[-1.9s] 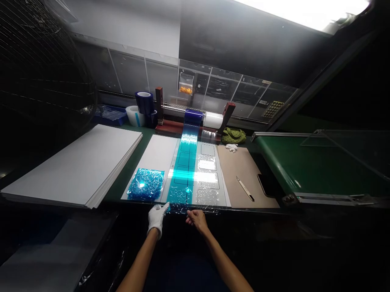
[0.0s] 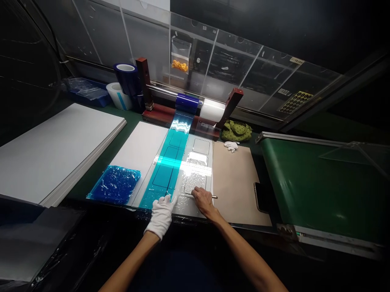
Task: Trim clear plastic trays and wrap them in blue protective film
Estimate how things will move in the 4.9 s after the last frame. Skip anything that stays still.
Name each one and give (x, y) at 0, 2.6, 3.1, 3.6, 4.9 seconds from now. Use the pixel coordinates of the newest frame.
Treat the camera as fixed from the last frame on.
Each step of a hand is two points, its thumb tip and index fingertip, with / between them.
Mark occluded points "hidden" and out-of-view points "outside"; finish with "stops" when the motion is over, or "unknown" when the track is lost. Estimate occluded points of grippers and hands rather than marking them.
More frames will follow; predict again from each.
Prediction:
slim metal utility knife: (204, 195) (205, 172) (208, 170) (224, 195) (219, 189)
right hand: (196, 194)/(194, 198) (199, 171)/(197, 173) (202, 169)/(200, 174) (220, 191)/(218, 191) (217, 190)/(215, 193)

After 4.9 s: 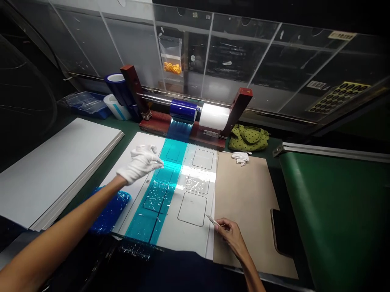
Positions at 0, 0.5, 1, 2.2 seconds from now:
slim metal utility knife: (217, 225) (213, 218) (206, 212) hidden
right hand: (215, 225)/(214, 226) (211, 217)/(211, 219) (208, 215)/(204, 210) (153, 217)/(146, 213)

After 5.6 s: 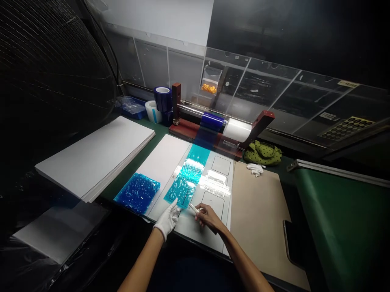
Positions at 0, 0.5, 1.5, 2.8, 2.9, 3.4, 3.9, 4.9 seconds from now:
slim metal utility knife: (197, 212) (206, 215) (242, 218) (254, 232) stops
clear plastic tray: (180, 192) (161, 196) hidden hidden hidden hidden hidden hidden
stack of blue-wrapped trays: (138, 192) (138, 192) (138, 192) (131, 204) (129, 209) (184, 208) (182, 207) (188, 209)
left hand: (176, 203)/(178, 202) (159, 210)/(156, 210) (151, 216)/(150, 224) (124, 228)/(126, 217) (120, 234)/(126, 223) (175, 217)/(178, 196) (174, 218)/(172, 195) unknown
right hand: (197, 215)/(195, 212) (205, 218)/(205, 214) (246, 223)/(242, 222) (125, 210)/(130, 189) (130, 215)/(131, 194) (188, 220)/(193, 198) (180, 213)/(187, 203) (190, 221)/(195, 205)

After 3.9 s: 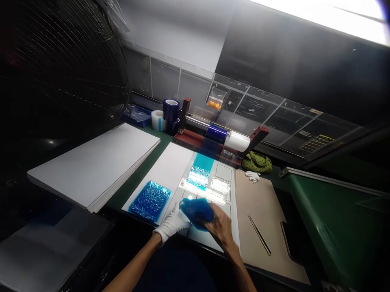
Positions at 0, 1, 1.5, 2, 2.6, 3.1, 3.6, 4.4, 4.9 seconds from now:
stack of blue-wrapped trays: (197, 212) (200, 214) (197, 223) (199, 218) (195, 222) (196, 226) (200, 227) (198, 219) (211, 192)
right hand: (200, 216)/(204, 207) (207, 224)/(210, 209) (206, 228)/(206, 210) (209, 226)/(206, 215) (206, 227)/(198, 211) (203, 231)/(199, 217) (203, 237)/(203, 223) (202, 227)/(201, 219) (253, 194)/(233, 169)

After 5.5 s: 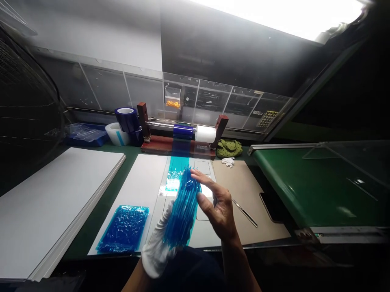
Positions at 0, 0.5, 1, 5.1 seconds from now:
left hand: (177, 204)/(182, 204) (176, 208)/(180, 210) (186, 210)/(185, 208) (175, 205)/(178, 207)
right hand: (197, 196)/(191, 176) (196, 200)/(190, 182) (193, 197)/(190, 181) (193, 215)/(190, 201)

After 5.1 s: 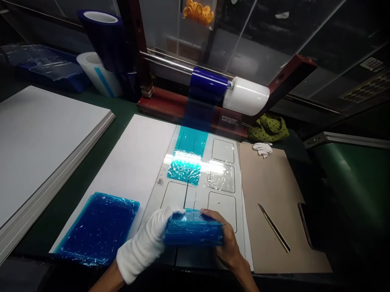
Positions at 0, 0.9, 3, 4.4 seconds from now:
stack of blue-wrapped trays: (193, 229) (126, 164) stops
stack of blue-wrapped trays: (99, 230) (99, 230) (179, 242) (189, 233)
left hand: (178, 212)/(183, 213) (95, 169)/(96, 160) (175, 261)/(167, 208) (170, 216)/(175, 200)
right hand: (204, 232)/(203, 211) (132, 178)/(145, 175) (188, 257)/(192, 223) (190, 235)/(200, 209)

